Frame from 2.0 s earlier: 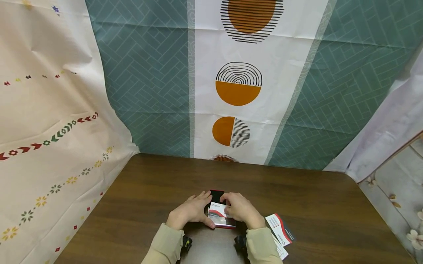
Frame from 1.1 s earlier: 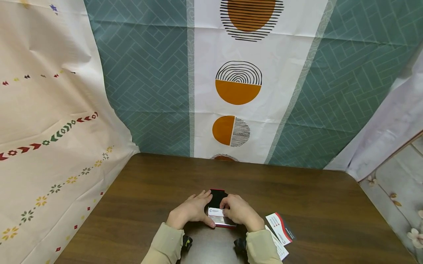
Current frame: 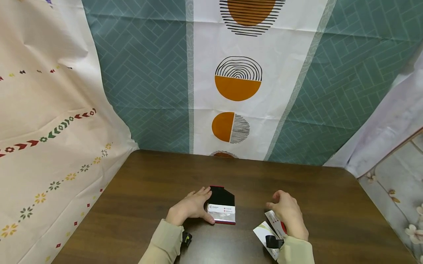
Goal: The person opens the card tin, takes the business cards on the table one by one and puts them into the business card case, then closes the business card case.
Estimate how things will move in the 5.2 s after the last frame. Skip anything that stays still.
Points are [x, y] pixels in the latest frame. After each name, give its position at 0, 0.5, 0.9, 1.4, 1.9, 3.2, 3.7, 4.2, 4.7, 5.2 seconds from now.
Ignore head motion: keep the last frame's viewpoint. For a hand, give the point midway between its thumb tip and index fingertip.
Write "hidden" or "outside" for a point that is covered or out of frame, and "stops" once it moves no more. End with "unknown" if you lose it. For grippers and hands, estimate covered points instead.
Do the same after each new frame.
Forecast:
white business card with red and gray edge: [278, 225] [278, 224] [277, 222] [275, 216] [261, 203] [231, 195] [222, 199] [219, 204] [217, 208] [216, 210]
right hand: [268, 204] [273, 214] [273, 215] [272, 203] [258, 191] [229, 184] [219, 190] [215, 196] [214, 203] [213, 207]

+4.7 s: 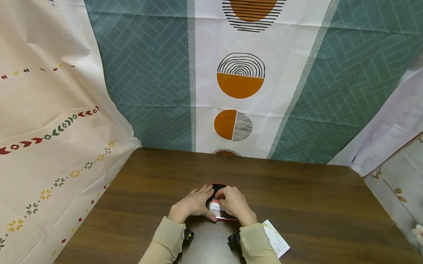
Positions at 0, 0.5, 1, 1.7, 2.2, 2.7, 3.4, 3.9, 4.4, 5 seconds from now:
white business card with yellow-green curve: [276, 239] [276, 239] [276, 239] [276, 239] [276, 239] [271, 236] [273, 232] [274, 228] [273, 227] [274, 215]
right hand: [216, 201] [215, 205] [216, 204] [228, 200] [256, 209] [268, 228] [269, 226] [272, 225] [270, 226] [271, 209]

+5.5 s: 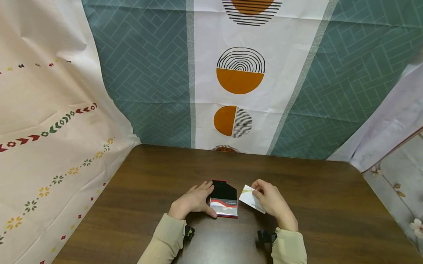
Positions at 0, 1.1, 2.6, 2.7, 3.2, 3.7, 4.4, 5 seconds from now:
white business card with yellow-green curve: [253, 199] [225, 194] [221, 205] stops
right hand: [251, 192] [224, 188] [221, 202] [221, 202] [221, 204] [221, 204] [221, 203] [223, 200]

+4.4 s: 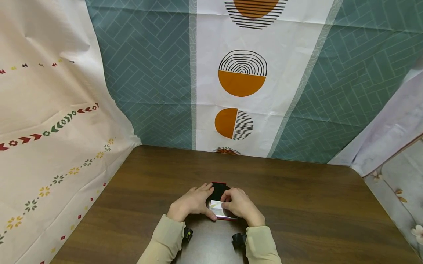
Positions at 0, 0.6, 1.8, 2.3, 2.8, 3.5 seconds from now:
right hand: [221, 205] [223, 203] [232, 192] [233, 194] [232, 199] unknown

